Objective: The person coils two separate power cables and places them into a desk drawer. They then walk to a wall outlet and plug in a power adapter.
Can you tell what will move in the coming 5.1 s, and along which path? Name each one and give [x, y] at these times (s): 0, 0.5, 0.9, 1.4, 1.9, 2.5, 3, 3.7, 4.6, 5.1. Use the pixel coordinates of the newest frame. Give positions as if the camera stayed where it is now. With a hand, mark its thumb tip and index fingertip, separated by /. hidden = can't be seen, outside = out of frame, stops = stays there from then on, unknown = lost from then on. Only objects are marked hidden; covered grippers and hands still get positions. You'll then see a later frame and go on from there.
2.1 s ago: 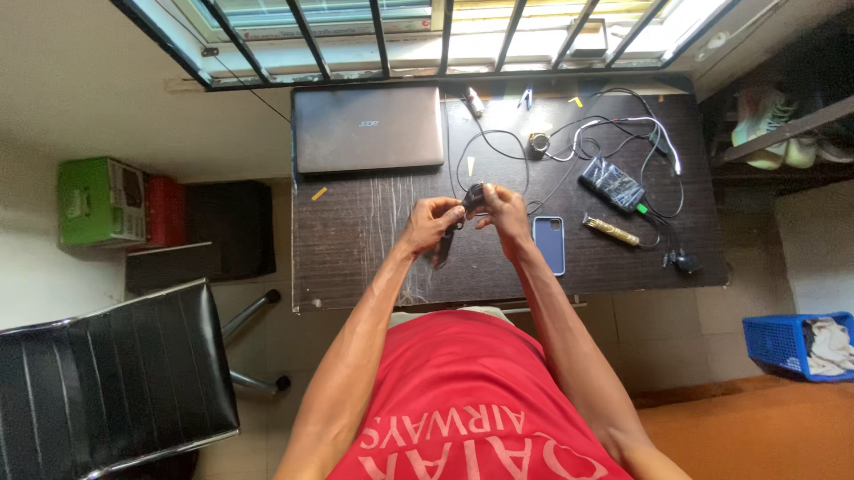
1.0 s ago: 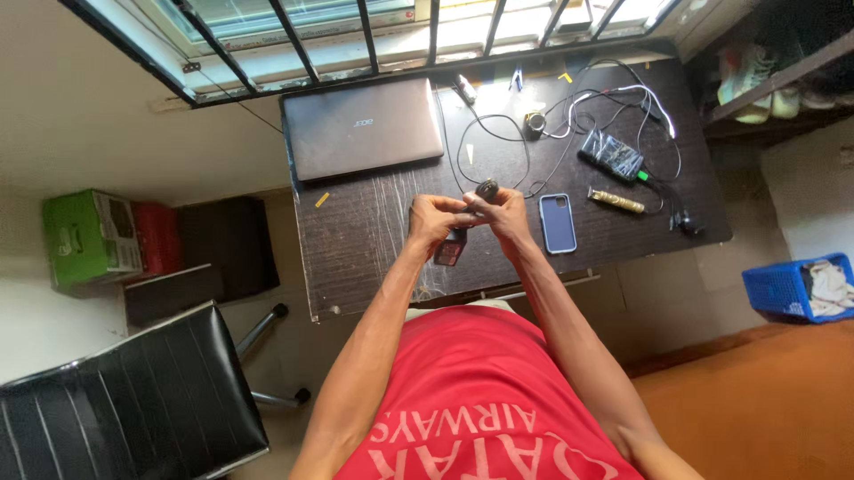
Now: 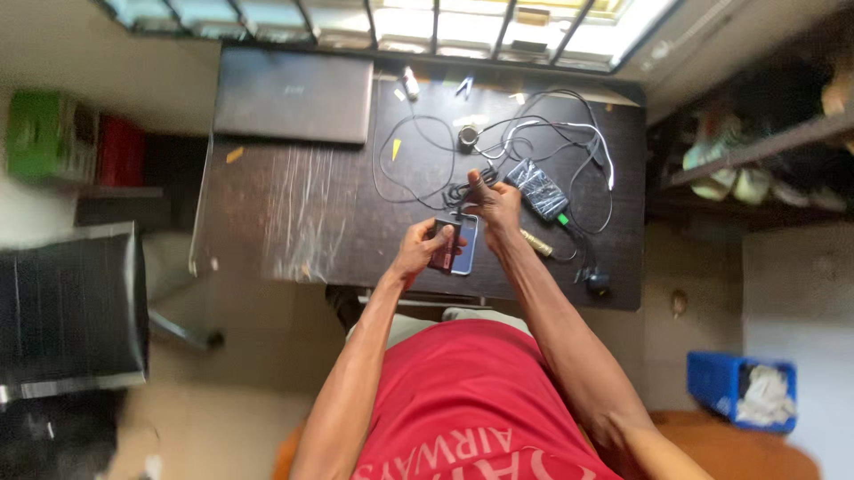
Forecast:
black power adapter with coiled cable: [448, 240] [396, 321] [403, 428] [419, 472] [454, 391] [446, 342] [449, 341] [456, 360] [473, 305] hidden
dark desk drawer with silver handle: hidden hidden hidden [390, 377] [390, 377] [390, 377] [390, 292] [416, 317] [446, 308] [446, 308]
left hand: [450, 226]/[456, 232] [394, 321]/[401, 316] [403, 430]/[410, 417] [427, 469]/[425, 463] [469, 406]/[441, 384] [454, 349]/[443, 341] [455, 343]/[445, 339] [458, 363]/[448, 360] [470, 349]/[465, 345] [448, 365]/[447, 354]
right hand: [475, 171]/[470, 185] [404, 257]/[398, 256] [389, 369]/[379, 393] [394, 417]/[379, 410] [436, 363]/[451, 371] [453, 305]/[456, 292] [454, 305]/[457, 283] [458, 362]/[459, 361] [484, 311]/[487, 315] [454, 357]/[450, 353]

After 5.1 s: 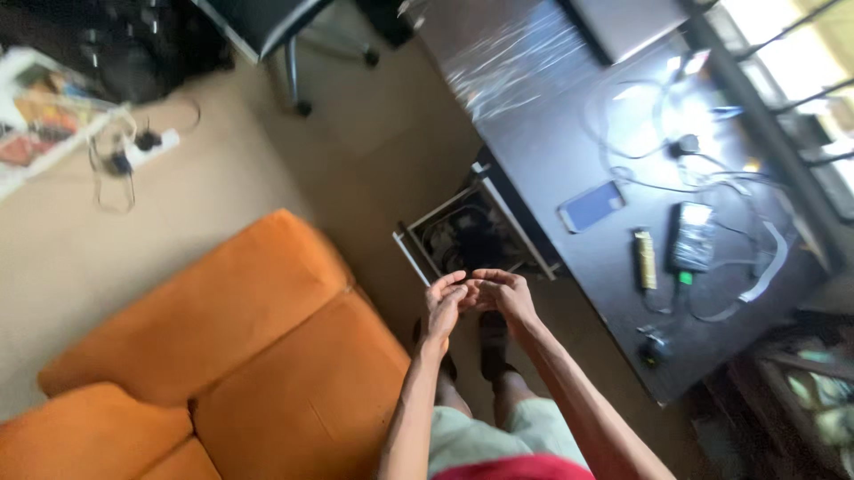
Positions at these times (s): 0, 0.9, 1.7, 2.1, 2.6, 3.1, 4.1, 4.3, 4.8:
left hand: [462, 284]/[466, 274] [770, 210]/[693, 89] outside outside outside outside outside unknown
right hand: [480, 281]/[475, 275] [553, 124]/[483, 109] outside outside outside outside unknown

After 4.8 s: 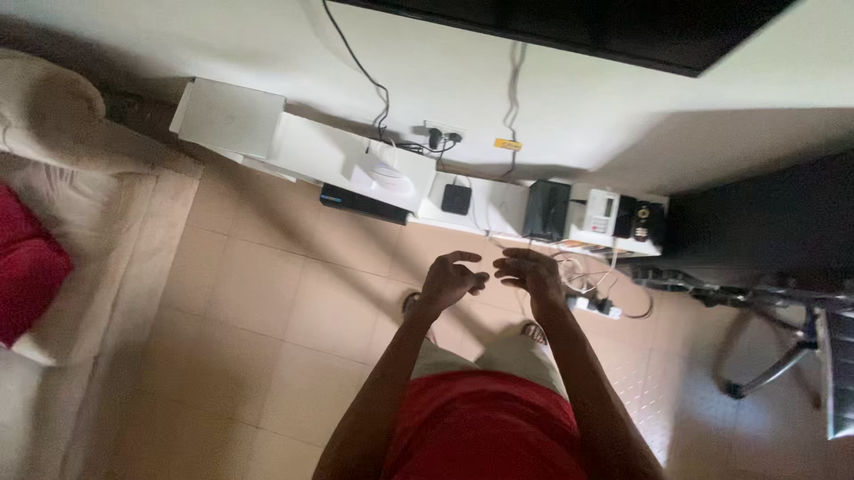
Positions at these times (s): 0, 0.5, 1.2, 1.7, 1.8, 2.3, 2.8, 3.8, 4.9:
small square black TV box: [456, 199] [456, 199] [466, 189] [483, 221] [497, 254] [646, 275] [782, 322] [807, 226] [650, 218]
left hand: [484, 271]/[478, 266] [487, 287]/[488, 280] [455, 264]/[455, 260] [469, 277]/[461, 279] [475, 280]/[472, 282] [520, 268]/[532, 271] [565, 256]/[580, 261] [584, 216]/[595, 224] [540, 207]/[548, 216]
right hand: [515, 252]/[505, 250] [487, 273]/[501, 255] [481, 251]/[495, 215] [473, 282]/[504, 262] [508, 278]/[523, 272] [598, 290]/[592, 267] [644, 280]/[629, 270] [659, 236]/[652, 236] [624, 241]/[632, 219]

